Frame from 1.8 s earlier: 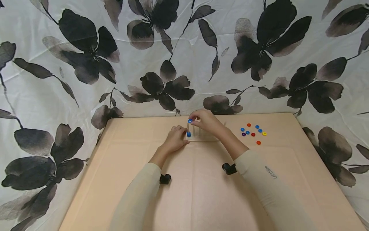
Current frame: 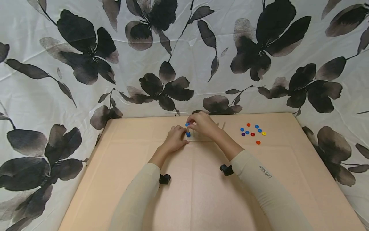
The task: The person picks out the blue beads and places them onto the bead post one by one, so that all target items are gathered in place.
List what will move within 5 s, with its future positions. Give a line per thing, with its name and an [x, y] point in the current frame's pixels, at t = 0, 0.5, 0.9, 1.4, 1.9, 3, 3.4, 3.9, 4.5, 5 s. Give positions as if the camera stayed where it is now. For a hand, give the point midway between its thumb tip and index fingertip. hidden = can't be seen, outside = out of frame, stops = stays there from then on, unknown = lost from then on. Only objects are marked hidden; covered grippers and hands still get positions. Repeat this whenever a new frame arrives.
blue bead: [247, 132] [247, 132] [247, 132] [247, 132] [247, 132] [247, 129] [248, 128] [250, 127] [243, 124] [232, 117]
right hand: [186, 125] [189, 123] [200, 116] [225, 111] [246, 120] [246, 131] [246, 130] [247, 129] [242, 124] [230, 118]

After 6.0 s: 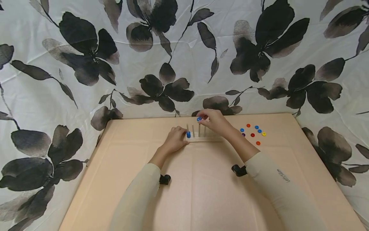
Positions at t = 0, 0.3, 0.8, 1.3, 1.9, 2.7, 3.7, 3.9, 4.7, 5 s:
blue bead: [199, 119] [193, 121] [188, 124] [187, 126] [188, 124] [188, 130] stops
right hand: [197, 120] [191, 122] [185, 125] [185, 126] [186, 124] [191, 119] [234, 116] [239, 119] [241, 130] [241, 130]

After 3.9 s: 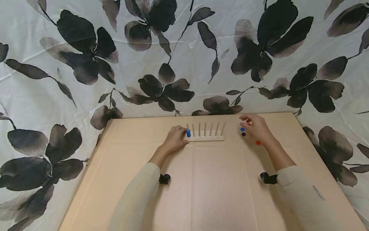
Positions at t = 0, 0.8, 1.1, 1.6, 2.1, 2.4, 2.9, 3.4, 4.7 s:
blue bead: [242, 130] [243, 133] [243, 133] [244, 133] [245, 130] [245, 128] [241, 122] [234, 116] [195, 119]
right hand: [240, 121] [243, 132] [242, 132] [244, 134] [245, 131] [244, 129] [240, 123] [233, 118] [193, 120]

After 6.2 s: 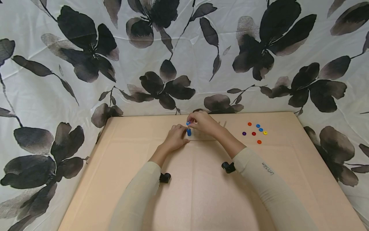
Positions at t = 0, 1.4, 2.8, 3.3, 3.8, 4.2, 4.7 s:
right hand: [187, 124] [204, 118] [263, 131] [262, 132] [261, 132] [260, 132] [258, 127]

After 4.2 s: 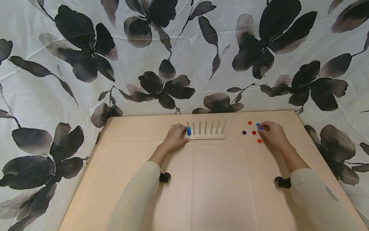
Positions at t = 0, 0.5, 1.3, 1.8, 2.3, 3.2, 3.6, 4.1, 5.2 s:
blue bead: [260, 128] [258, 124] [239, 114] [220, 111] [202, 113] [187, 123] [187, 122] [187, 121] [188, 128]
right hand: [259, 129] [258, 124] [238, 115] [219, 112] [200, 113] [184, 123] [185, 123] [185, 122] [200, 119]

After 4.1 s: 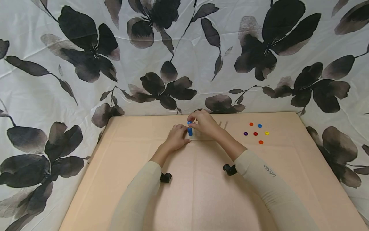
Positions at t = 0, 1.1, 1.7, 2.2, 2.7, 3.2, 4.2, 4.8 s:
right hand: [187, 124] [203, 120] [237, 117] [256, 120] [261, 123] [261, 127] [259, 127] [255, 123]

